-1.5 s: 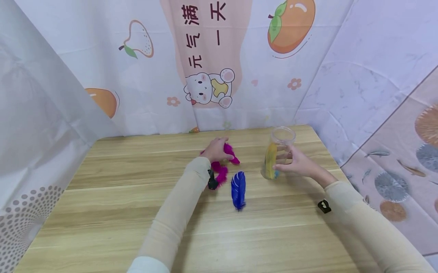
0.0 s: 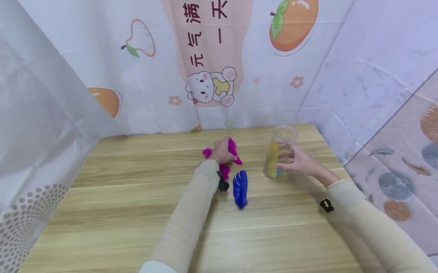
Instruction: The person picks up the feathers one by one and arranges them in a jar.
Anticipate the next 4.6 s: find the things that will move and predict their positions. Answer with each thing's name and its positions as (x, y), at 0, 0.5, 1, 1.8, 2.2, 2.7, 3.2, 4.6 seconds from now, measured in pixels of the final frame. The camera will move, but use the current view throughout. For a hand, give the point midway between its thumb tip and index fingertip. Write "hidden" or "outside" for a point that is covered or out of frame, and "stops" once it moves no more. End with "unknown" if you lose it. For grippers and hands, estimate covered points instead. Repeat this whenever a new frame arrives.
magenta feather: (234, 151) (234, 151) (234, 150) (235, 150) (235, 150) (236, 149) (234, 142) (238, 134)
left hand: (232, 147) (232, 148) (233, 150) (235, 150) (235, 150) (236, 148) (234, 138) (238, 132)

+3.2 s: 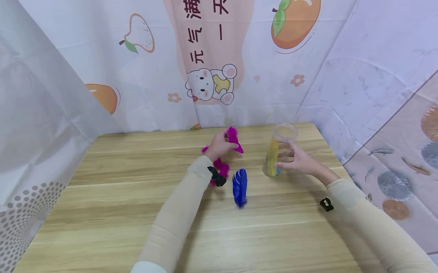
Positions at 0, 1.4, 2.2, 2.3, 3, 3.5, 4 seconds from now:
magenta feather: (234, 140) (238, 133) (244, 132) (246, 132) (253, 131) (264, 131) (277, 127)
left hand: (234, 137) (238, 131) (245, 130) (246, 129) (255, 129) (267, 131) (280, 128)

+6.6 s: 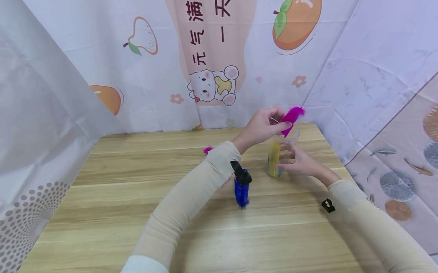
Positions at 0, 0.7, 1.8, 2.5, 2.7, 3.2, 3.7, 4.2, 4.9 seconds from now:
magenta feather: (290, 121) (295, 120) (288, 120) (275, 161) stops
left hand: (290, 123) (295, 125) (288, 124) (283, 121) (283, 121) (271, 128) (258, 165) (247, 173) (244, 181)

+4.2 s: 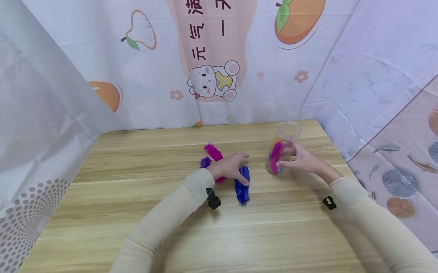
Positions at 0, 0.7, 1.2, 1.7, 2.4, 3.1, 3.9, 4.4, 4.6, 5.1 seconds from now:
large blue feather: (242, 186) (243, 186) (244, 186) (244, 186) (243, 187) (242, 185) (240, 177) (242, 175) (240, 176) (245, 179)
left hand: (248, 171) (245, 179) (246, 179) (247, 179) (248, 178) (251, 173) (254, 164) stops

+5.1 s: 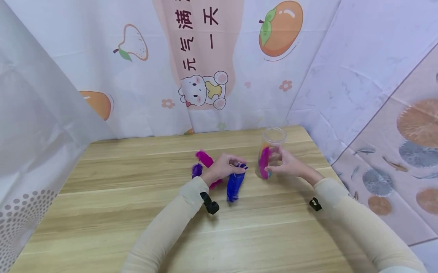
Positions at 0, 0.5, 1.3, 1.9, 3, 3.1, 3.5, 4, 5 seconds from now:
large blue feather: (235, 183) (236, 183) (239, 180) (244, 167) (256, 142) (257, 141) (263, 133) (269, 124) (272, 119)
left hand: (245, 168) (245, 168) (248, 165) (254, 150) (264, 123) (265, 122) (270, 115) (274, 105) (277, 102)

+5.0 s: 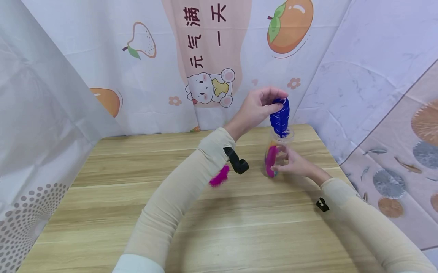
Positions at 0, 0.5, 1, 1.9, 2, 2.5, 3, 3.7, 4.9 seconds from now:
large blue feather: (279, 118) (280, 123) (281, 127) (281, 134) (281, 134) (273, 159) stops
left hand: (284, 100) (285, 106) (287, 112) (288, 118) (288, 118) (289, 118) (285, 117) (256, 128) (211, 156)

